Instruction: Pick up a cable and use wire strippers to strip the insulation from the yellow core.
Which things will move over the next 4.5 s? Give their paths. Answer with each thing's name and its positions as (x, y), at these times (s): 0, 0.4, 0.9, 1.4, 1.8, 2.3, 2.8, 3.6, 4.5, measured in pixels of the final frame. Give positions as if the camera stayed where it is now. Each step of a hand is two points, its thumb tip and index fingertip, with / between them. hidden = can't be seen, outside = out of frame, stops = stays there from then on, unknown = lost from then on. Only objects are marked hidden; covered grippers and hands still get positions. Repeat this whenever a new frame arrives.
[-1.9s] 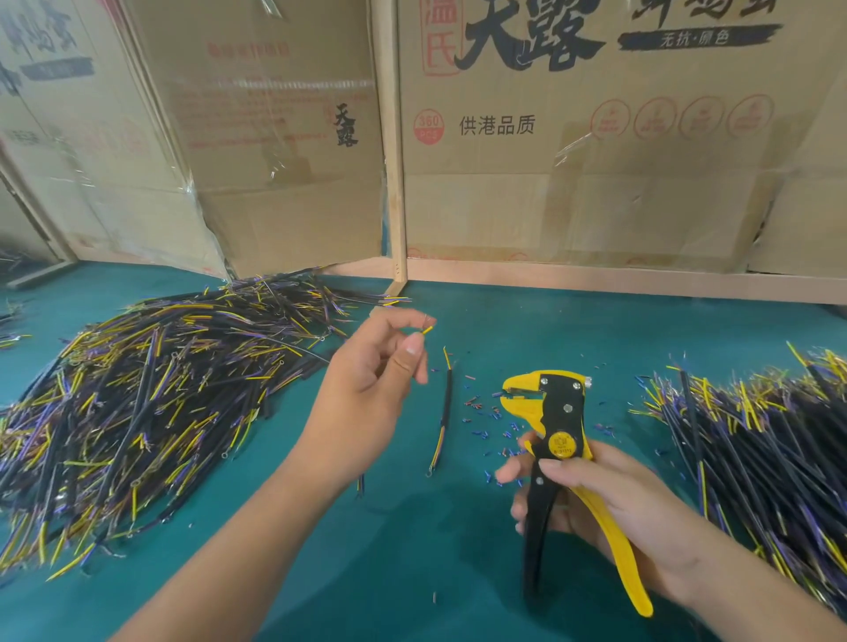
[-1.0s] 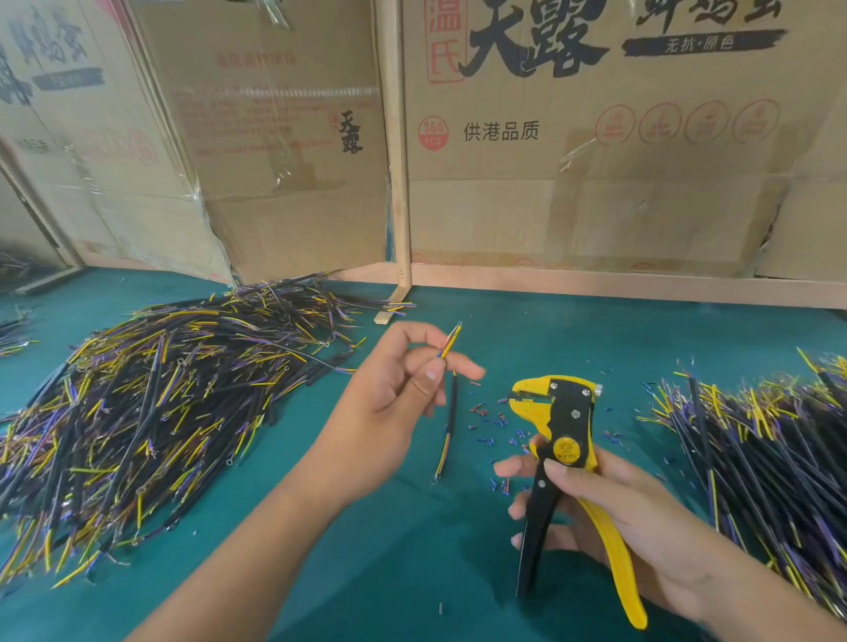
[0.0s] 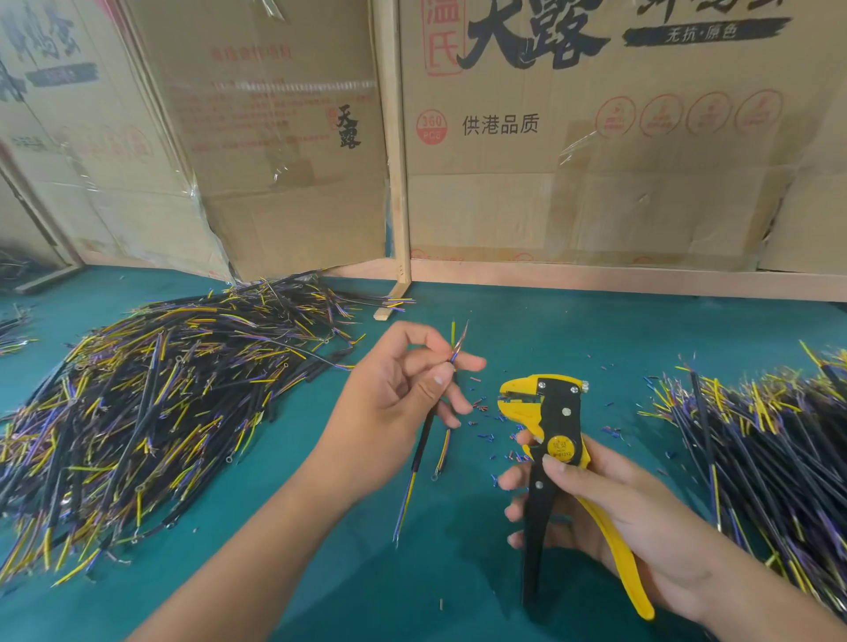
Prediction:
yellow and black wire stripper: (560, 449) (559, 450) (559, 451) (558, 456) (564, 465) (564, 471) (577, 473) (565, 463) (561, 469)
black cable with yellow and purple cores: (429, 424) (423, 428) (452, 374) (433, 391) (429, 383) (451, 395) (471, 403) (448, 401) (451, 425)
left hand: (442, 364)/(443, 357) (448, 373)/(448, 363) (442, 379)/(454, 380) (439, 399)/(458, 402) (435, 384)/(460, 385) (457, 397)/(482, 395) (477, 416)/(492, 402) (486, 389)/(469, 390) (461, 410)/(450, 428)
right hand: (539, 464)/(508, 450) (537, 466)/(509, 452) (537, 468)/(506, 451) (533, 469)/(498, 452) (529, 473)/(489, 473) (526, 491)/(483, 475) (525, 482)/(495, 497) (526, 471)/(486, 473) (527, 484)/(484, 480)

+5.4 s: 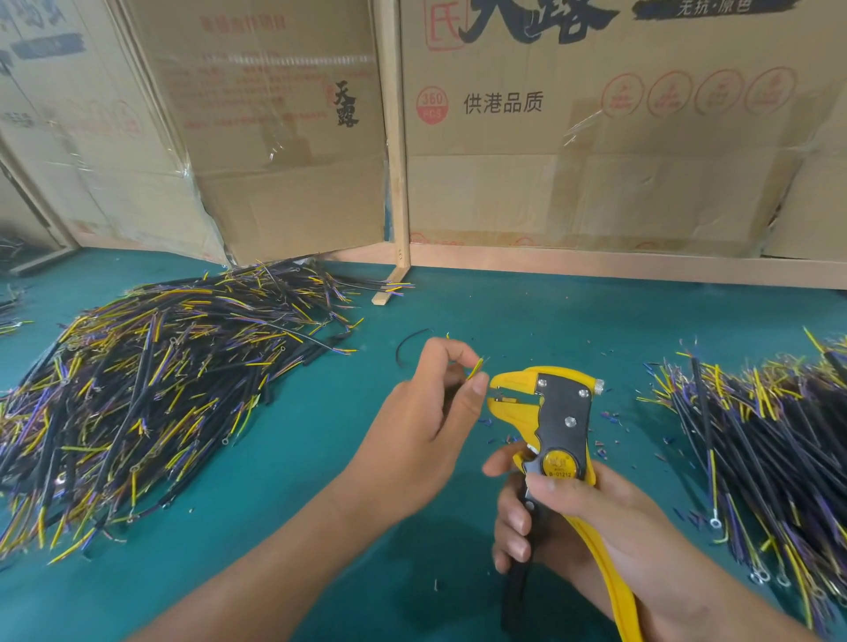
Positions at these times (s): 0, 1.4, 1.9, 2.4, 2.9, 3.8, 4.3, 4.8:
yellow and black wire stripper: (559, 465) (573, 464) (589, 429) (571, 414) (594, 483) (554, 427) (558, 424) (569, 391)
black cable with yellow and purple cores: hidden hidden hidden hidden hidden hidden (435, 391) (445, 405)
left hand: (481, 373)/(477, 374) (488, 378)/(491, 375) (470, 369)/(480, 373) (468, 332)/(472, 365) (729, 354)/(696, 356) (296, 326)/(306, 322) (434, 365)/(452, 368) (447, 382)/(459, 343)
right hand: (520, 484)/(477, 478) (528, 453)/(488, 490) (563, 411)/(515, 423) (544, 458)/(509, 403) (535, 434)/(502, 436) (531, 456)/(489, 460) (531, 446)/(492, 450) (537, 405)/(497, 399)

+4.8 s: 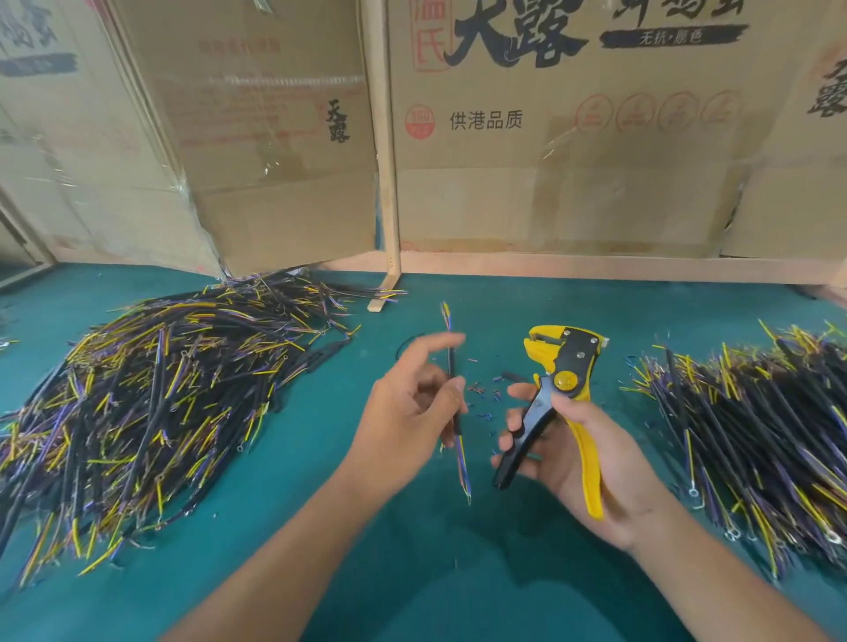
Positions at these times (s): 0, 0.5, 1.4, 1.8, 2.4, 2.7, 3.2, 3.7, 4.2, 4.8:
yellow and black wire stripper: (565, 383) (545, 381) (531, 383) (531, 384) (528, 387) (526, 389) (517, 397) (524, 399) (522, 428) (521, 433)
black cable with yellow and purple cores: (455, 401) (440, 387) (435, 377) (437, 370) (449, 369) (446, 366) (431, 387) (425, 382) (418, 389) (419, 397)
left hand: (456, 380)/(466, 344) (437, 361)/(437, 345) (439, 369)/(430, 360) (445, 369)/(435, 365) (448, 374)/(467, 326) (437, 373)/(471, 344) (452, 377)/(454, 379) (451, 377)/(455, 365) (445, 390)/(447, 384) (442, 395)/(447, 401)
right hand: (539, 396)/(501, 393) (523, 394)/(486, 395) (510, 401)/(476, 404) (510, 401)/(476, 404) (506, 403)/(474, 408) (504, 406)/(473, 410) (493, 425)/(463, 421) (497, 435)/(470, 423) (503, 489)/(472, 465) (487, 458)/(489, 480)

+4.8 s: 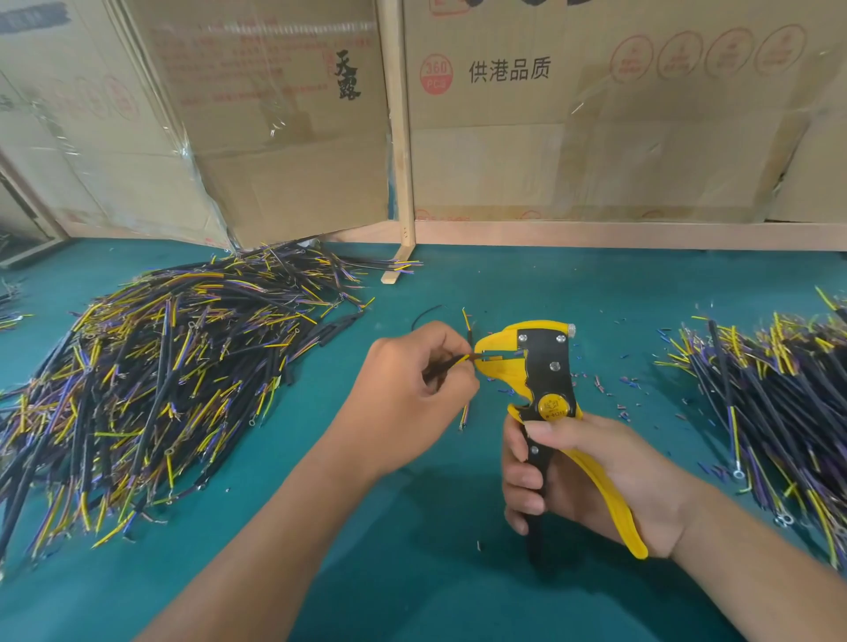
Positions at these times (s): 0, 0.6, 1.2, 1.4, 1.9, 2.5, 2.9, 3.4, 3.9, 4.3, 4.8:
yellow and black wire stripper: (553, 408) (555, 412) (560, 399) (569, 394) (571, 382) (556, 408) (556, 411) (558, 415) (568, 408) (565, 408) (561, 390)
black cable with yellow and purple cores: (439, 369) (439, 371) (434, 374) (438, 371) (441, 324) (468, 340) (473, 345) (470, 351) stops
left hand: (464, 367)/(470, 373) (461, 362)/(455, 382) (455, 367)/(453, 384) (461, 363)/(455, 383) (444, 332)/(454, 361) (467, 343)/(475, 374) (469, 348)/(478, 386) (466, 347)/(471, 386) (465, 351)/(468, 388) (463, 352)/(460, 379) (463, 350)/(462, 371)
right hand: (515, 435)/(517, 459) (520, 437)/(523, 467) (523, 402)/(550, 460) (534, 394)/(558, 451) (537, 403)/(522, 417) (520, 444)/(503, 447) (519, 441)/(507, 452) (521, 438)/(516, 466) (540, 404)/(543, 467) (536, 406)/(520, 451) (536, 398)/(506, 417)

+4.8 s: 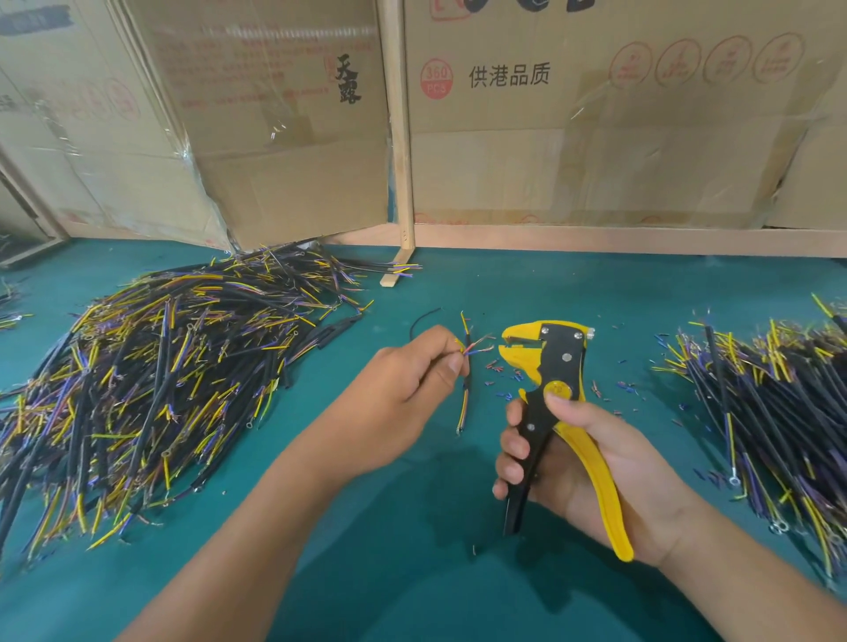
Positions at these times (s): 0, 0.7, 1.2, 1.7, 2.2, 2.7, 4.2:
yellow and black wire stripper: (557, 396) (559, 396) (567, 438) (548, 395) stops
black cable with yellow and purple cores: (462, 352) (470, 349) (601, 381) hidden hidden hidden hidden
left hand: (460, 355)/(459, 375) (460, 352)/(475, 373) (597, 326)/(601, 353) (595, 270)/(599, 276) (286, 313)/(289, 307) (269, 296)/(280, 290) (483, 320)/(487, 324)
right hand: (532, 404)/(502, 422) (517, 420)/(495, 426) (518, 405)/(495, 419) (510, 413)/(489, 422) (511, 416)/(488, 426) (509, 413)/(490, 428) (506, 409)/(488, 430)

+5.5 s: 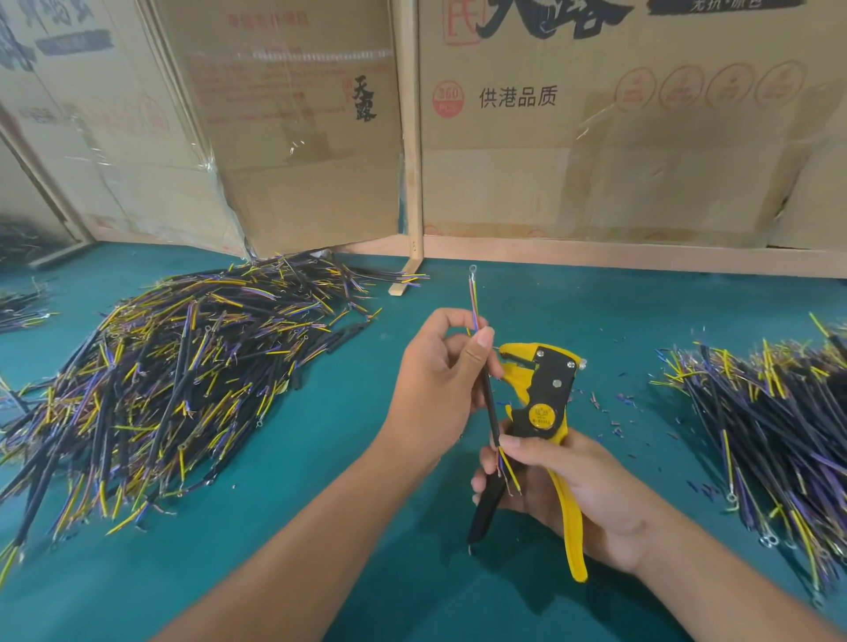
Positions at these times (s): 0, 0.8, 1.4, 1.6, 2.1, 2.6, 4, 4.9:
yellow and black wire stripper: (541, 417) (559, 406) (583, 389) (589, 387) (586, 389) (585, 394) (581, 392) (573, 400)
black cable with ring terminal: (486, 387) (485, 394) (494, 408) (496, 416) (492, 421) (503, 436) (492, 376) (482, 394)
left hand: (484, 328)/(483, 335) (459, 369)/(466, 371) (494, 419)/(445, 424) (500, 429)/(482, 458) (490, 439)/(493, 469) (503, 451)/(480, 488) (511, 366)/(524, 362) (506, 387)/(505, 366)
right hand: (492, 444)/(486, 447) (506, 431)/(498, 436) (574, 358)/(527, 392) (584, 352)/(544, 389) (577, 358)/(537, 392) (529, 409)/(520, 416) (531, 408)/(510, 409) (522, 422)/(505, 421)

